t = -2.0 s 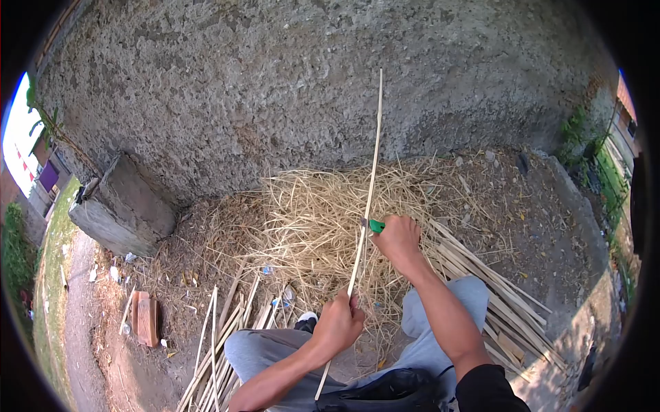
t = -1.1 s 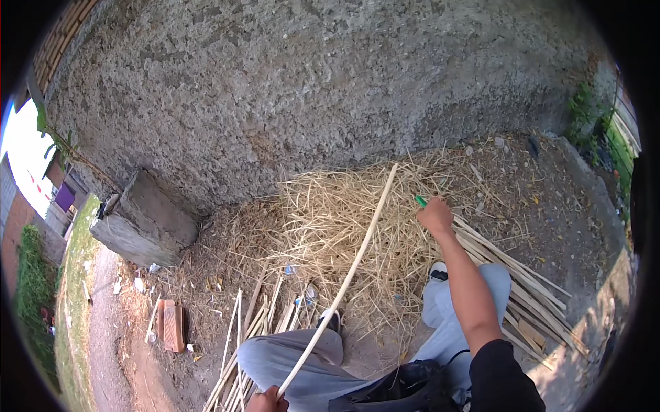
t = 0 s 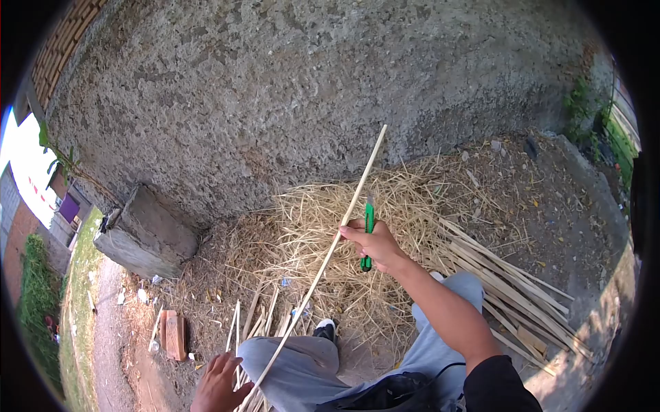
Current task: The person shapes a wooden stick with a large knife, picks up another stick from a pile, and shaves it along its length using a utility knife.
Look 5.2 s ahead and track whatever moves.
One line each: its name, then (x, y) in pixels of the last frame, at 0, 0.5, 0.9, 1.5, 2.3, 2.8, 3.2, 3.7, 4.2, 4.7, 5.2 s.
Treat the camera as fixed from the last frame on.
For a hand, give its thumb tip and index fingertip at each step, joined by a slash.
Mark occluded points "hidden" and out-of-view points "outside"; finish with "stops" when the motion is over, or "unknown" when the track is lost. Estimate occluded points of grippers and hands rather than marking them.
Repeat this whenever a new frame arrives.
long bamboo strip: (320, 273) (326, 263) (331, 273) (337, 282) (341, 285) (339, 283) (339, 287) (338, 289) (332, 290) (341, 302) (324, 304)
green utility knife: (368, 233) (359, 240) (363, 242) (366, 263) (362, 264) (362, 263) (361, 270) (357, 272) (358, 273) (378, 241) (382, 240)
left hand: (254, 385)/(241, 361) (342, 269)/(337, 278) (324, 266)/(336, 288) (337, 284)/(340, 303) (351, 286)/(353, 305) (351, 289)/(356, 305) (362, 296)/(349, 305) (347, 293)/(339, 297) (341, 297)/(332, 297) (341, 316)/(337, 312) (328, 322)/(326, 322)
right hand: (343, 229)/(343, 231) (337, 247)/(336, 246) (363, 243)/(365, 243) (363, 264)/(365, 263) (361, 267)/(362, 265) (362, 268)/(361, 264) (360, 273)/(363, 273) (356, 274)/(361, 275) (358, 273)/(361, 275) (379, 240)/(380, 242) (387, 250)/(391, 247)

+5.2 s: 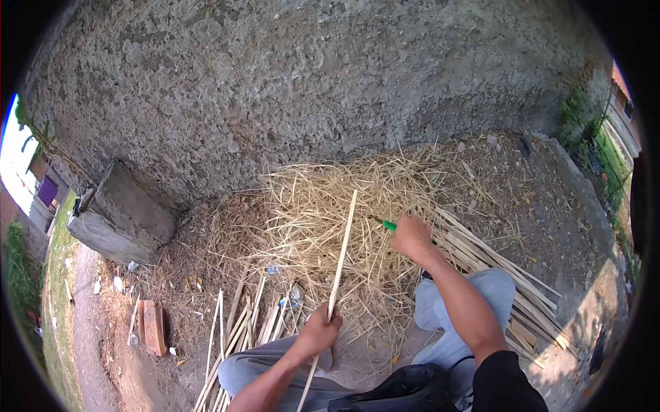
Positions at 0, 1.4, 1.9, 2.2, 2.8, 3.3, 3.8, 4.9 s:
long bamboo strip: (333, 300) (356, 312) (336, 296) (344, 292) (348, 285) (361, 307) (333, 291) (345, 281)
green utility knife: (395, 228) (400, 231) (390, 236) (394, 243) (373, 268) (412, 216) (391, 220) (435, 372)
left hand: (339, 321)/(336, 320) (362, 332)/(354, 340) (339, 300)/(336, 319) (342, 285)/(347, 297) (344, 277)/(353, 293) (344, 310)/(350, 330) (336, 293)/(332, 305) (358, 284)/(349, 289)
right hand: (401, 239)/(404, 236) (403, 228)/(402, 231) (395, 242)/(395, 239) (393, 248)/(392, 247) (376, 272)/(375, 273) (406, 223)/(408, 222) (383, 230)/(397, 234) outside

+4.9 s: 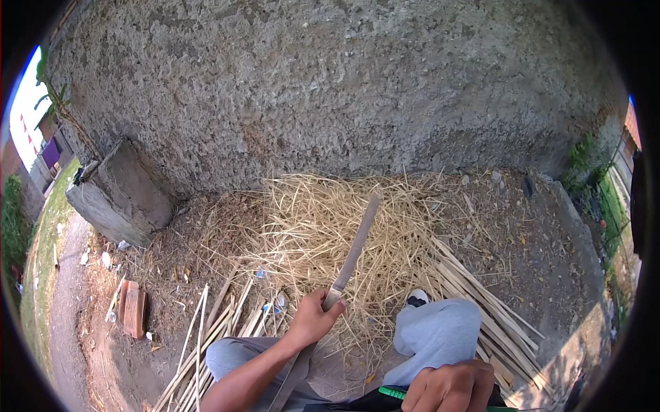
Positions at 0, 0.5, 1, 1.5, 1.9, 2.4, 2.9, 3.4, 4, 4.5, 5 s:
long bamboo strip: (332, 297) (333, 297) (329, 301) (334, 301) (328, 300) (330, 321) (351, 337) (308, 297) (323, 298) (329, 299) (330, 297)
green utility knife: (407, 396) (405, 396) (401, 244) (364, 278) (360, 284) (384, 256) (403, 265) (377, 241) (368, 259) (366, 276) (363, 278)
left hand: (344, 302)/(335, 305) (345, 303)/(335, 306) (350, 306)/(331, 312) (355, 308)/(334, 318) (335, 304)/(326, 308) (333, 333)/(324, 330) (329, 360)/(321, 356) (325, 294)/(315, 295) (329, 285)/(329, 291) (329, 285)/(339, 302) (344, 291)/(334, 301)
right hand: outside outside (391, 244)/(400, 257) (363, 281)/(367, 283) (356, 284)/(359, 284) (384, 254)/(386, 256) (397, 263)/(398, 265) (370, 253)/(375, 257) (366, 264)/(368, 265) (368, 279)/(364, 276) (363, 282)/(364, 282)

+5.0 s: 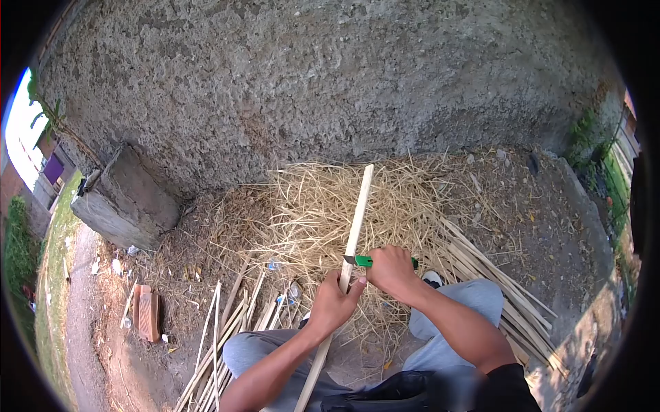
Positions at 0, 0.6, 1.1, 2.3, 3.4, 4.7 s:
long bamboo strip: (343, 283) (344, 285) (347, 298) (334, 296) (340, 291) (347, 300)
green utility knife: (375, 262) (371, 270) (385, 247) (365, 274) (376, 274) (392, 239)
left hand: (357, 276)/(347, 287) (359, 293)/(351, 297) (353, 317)/(345, 314) (341, 311)/(331, 310) (358, 309)/(343, 318) (358, 326)/(346, 320)
right hand: (376, 266)/(377, 266) (371, 274)/(375, 273) (388, 240)/(391, 243) (362, 270)/(364, 274) (379, 276)/(379, 277) (401, 243)/(399, 241)

